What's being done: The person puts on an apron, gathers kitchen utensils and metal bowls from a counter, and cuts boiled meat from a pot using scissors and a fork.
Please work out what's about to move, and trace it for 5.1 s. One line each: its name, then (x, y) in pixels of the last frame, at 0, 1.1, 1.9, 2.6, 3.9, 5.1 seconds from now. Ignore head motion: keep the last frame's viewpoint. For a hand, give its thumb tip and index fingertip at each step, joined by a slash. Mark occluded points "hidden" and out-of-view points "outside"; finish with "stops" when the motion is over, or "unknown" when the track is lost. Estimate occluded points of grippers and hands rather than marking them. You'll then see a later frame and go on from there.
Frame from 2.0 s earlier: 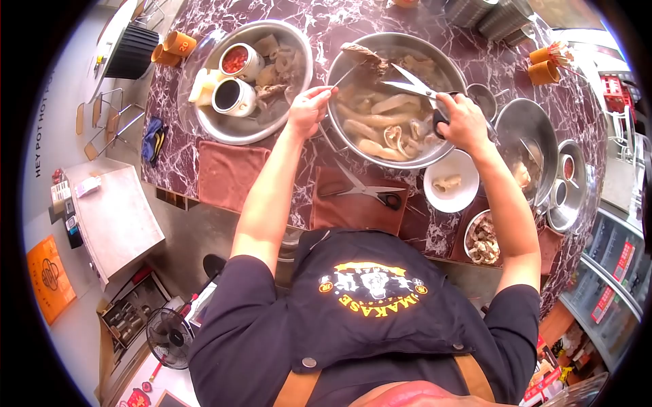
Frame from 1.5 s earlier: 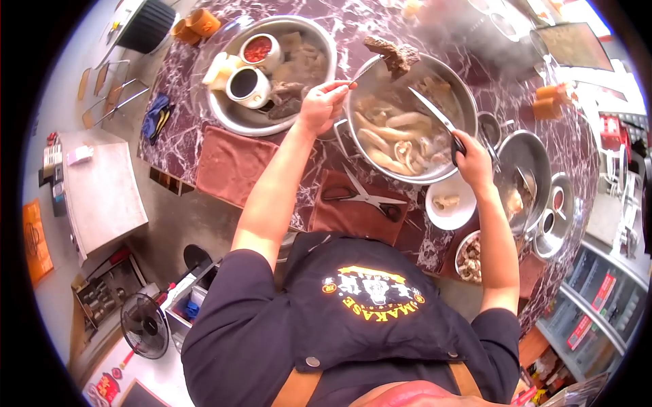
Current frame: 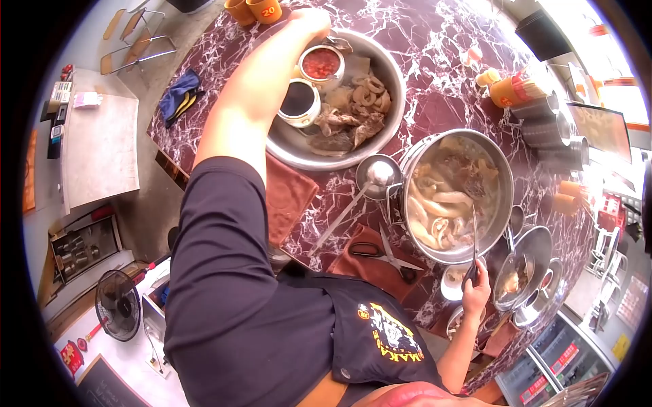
metal meat fork: (332, 39) (435, 174) (466, 188) (436, 224) (446, 195) hidden
black-handled kitchen scissors: (475, 252) (504, 217) (512, 228) (492, 272) (485, 239) (495, 234)
thick rounded chunk of boiled meat: hidden hidden hidden hidden (469, 201) (468, 220)
large ragged piece of boiled meat: hidden hidden (502, 211) (494, 274) (507, 284) (507, 284)
left hand: (322, 26)/(321, 24) (428, 175)/(426, 169) (453, 193)/(455, 192) (419, 234)/(424, 230) (433, 195)/(431, 191) (462, 207)/(457, 201)
right hand: (470, 280)/(477, 261) (507, 237)/(509, 228) (513, 251)/(519, 233) (486, 296)/(497, 283) (483, 262)/(487, 246) (495, 252)/(499, 237)

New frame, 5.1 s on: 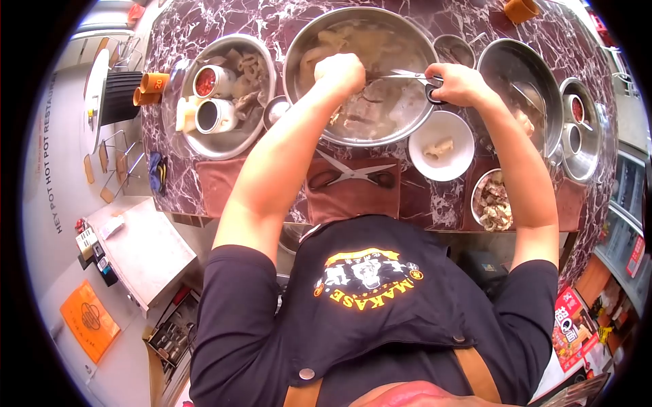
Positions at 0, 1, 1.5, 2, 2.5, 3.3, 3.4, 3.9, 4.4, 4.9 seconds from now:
metal meat fork: hidden (359, 72) (351, 68) (339, 61) (330, 59) (294, 63) (286, 61) (169, 95) stops
black-handled kitchen scissors: (420, 76) (422, 72) (413, 73) (405, 87) (399, 77) (363, 67) (363, 68) (370, 86) (344, 97) (210, 61)
thick rounded chunk of boiled meat: (375, 85) (382, 61) (373, 57) (358, 46) (351, 41) (322, 33) (311, 39) (190, 64) (194, 77) (189, 78)
left hand: (350, 79)/(347, 79) (338, 86)/(341, 84) (325, 86)/(331, 83) (316, 86)/(321, 83) (311, 82)/(316, 79) (280, 88)/(284, 82) (275, 88)/(279, 83) (167, 114)/(170, 109) (162, 106)/(164, 102) (160, 108)/(162, 105)
right hand: (436, 94)/(432, 77) (444, 92)/(434, 70) (436, 95)/(424, 71) (426, 110)/(419, 84) (416, 103)/(414, 80) (383, 87)/(372, 73) (387, 92)/(376, 75) (397, 123)/(385, 96) (364, 129)/(353, 104) (223, 72)/(216, 54)

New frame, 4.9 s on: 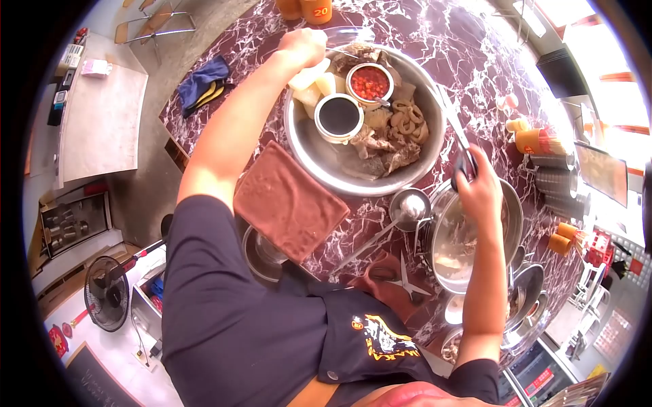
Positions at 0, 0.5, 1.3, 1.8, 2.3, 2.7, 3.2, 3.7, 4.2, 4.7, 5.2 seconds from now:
metal meat fork: (343, 52) (338, 57) (279, 133) (459, 241) (467, 255) (469, 249) (476, 261) (476, 252) (476, 247) (475, 250) (482, 243)
black-handled kitchen scissors: (461, 137) (388, 63) (459, 157) (496, 297) (485, 292) (496, 295) (491, 275) (501, 284) (494, 279) (490, 274) (492, 269)
flat slab of boiled meat: hidden hidden hidden hidden hidden hidden (492, 251) (492, 248) (490, 243) (494, 245) (501, 240)
large ragged piece of boiled meat: (473, 256) (473, 256) (473, 256) (473, 256) (478, 251) (479, 243) hidden hidden hidden hidden hidden
left hand: (319, 49)/(319, 46) (329, 60)/(318, 65) (277, 150)/(281, 142) (434, 235)/(436, 232) (456, 257)/(453, 250) (455, 256)/(454, 252) (465, 265)/(465, 259) (462, 257)/(462, 252) (457, 253)/(459, 250) (458, 257)/(461, 254) (464, 251)/(468, 249)
right hand: (462, 170)/(473, 145) (402, 71)/(396, 68) (463, 188)/(465, 163) (492, 320)/(499, 306) (478, 308)/(487, 296) (489, 314)/(499, 300) (486, 291)/(496, 276) (496, 305)/(505, 289) (493, 298)/(496, 285) (488, 292)/(492, 279) (487, 287)/(494, 274)

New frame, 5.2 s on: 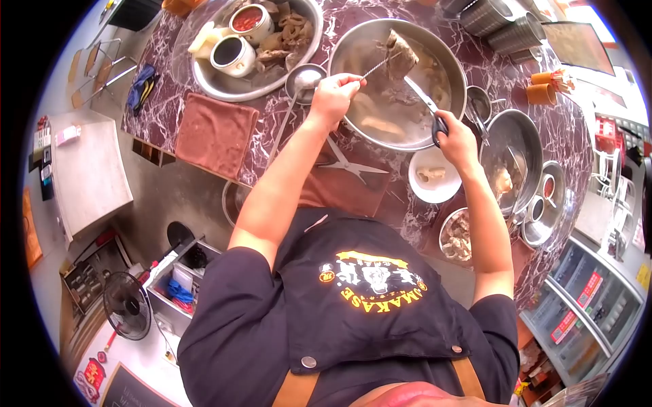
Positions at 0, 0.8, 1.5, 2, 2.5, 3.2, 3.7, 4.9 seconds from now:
metal meat fork: (377, 67) (403, 50) (535, 182) (416, 97) (335, 112) (345, 87) (388, 74) (387, 72)
black-handled kitchen scissors: (431, 106) (460, 130) (540, 242) (528, 228) (550, 219) (422, 105) (442, 120) (446, 111)
flat slab of boiled meat: (400, 55) (428, 39) (562, 213) (552, 216) hidden hidden hidden hidden
large ragged piece of boiled meat: hidden hidden hidden hidden hidden (387, 72) (407, 76) (402, 79)
left hand: (359, 82)/(366, 81) (377, 71)/(386, 69) (514, 178)/(515, 177) (396, 116)/(400, 111) (331, 126)/(331, 119) (315, 99)/(316, 95) (366, 76)/(367, 77) (366, 76)/(371, 75)
right hand: (440, 132)/(439, 112) (447, 175)/(468, 153) (520, 257)/(534, 252) (525, 233)/(530, 227) (540, 225)/(549, 216) (429, 125)/(431, 108) (445, 146)/(452, 123) (461, 139)/(454, 118)

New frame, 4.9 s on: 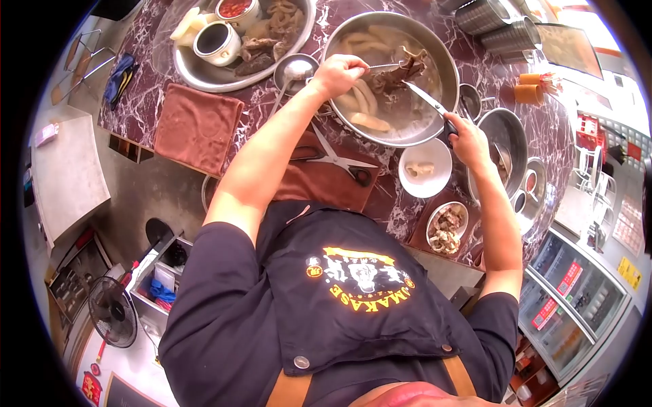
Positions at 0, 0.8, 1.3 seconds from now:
metal meat fork: (384, 66) (396, 73) (403, 82)
black-handled kitchen scissors: (440, 109) (440, 117) (413, 119)
left hand: (362, 70)/(366, 69) (374, 81)/(378, 80) (386, 96)/(389, 95)
right hand: (453, 136)/(447, 116) (449, 145)/(447, 122) (410, 142)/(420, 127)

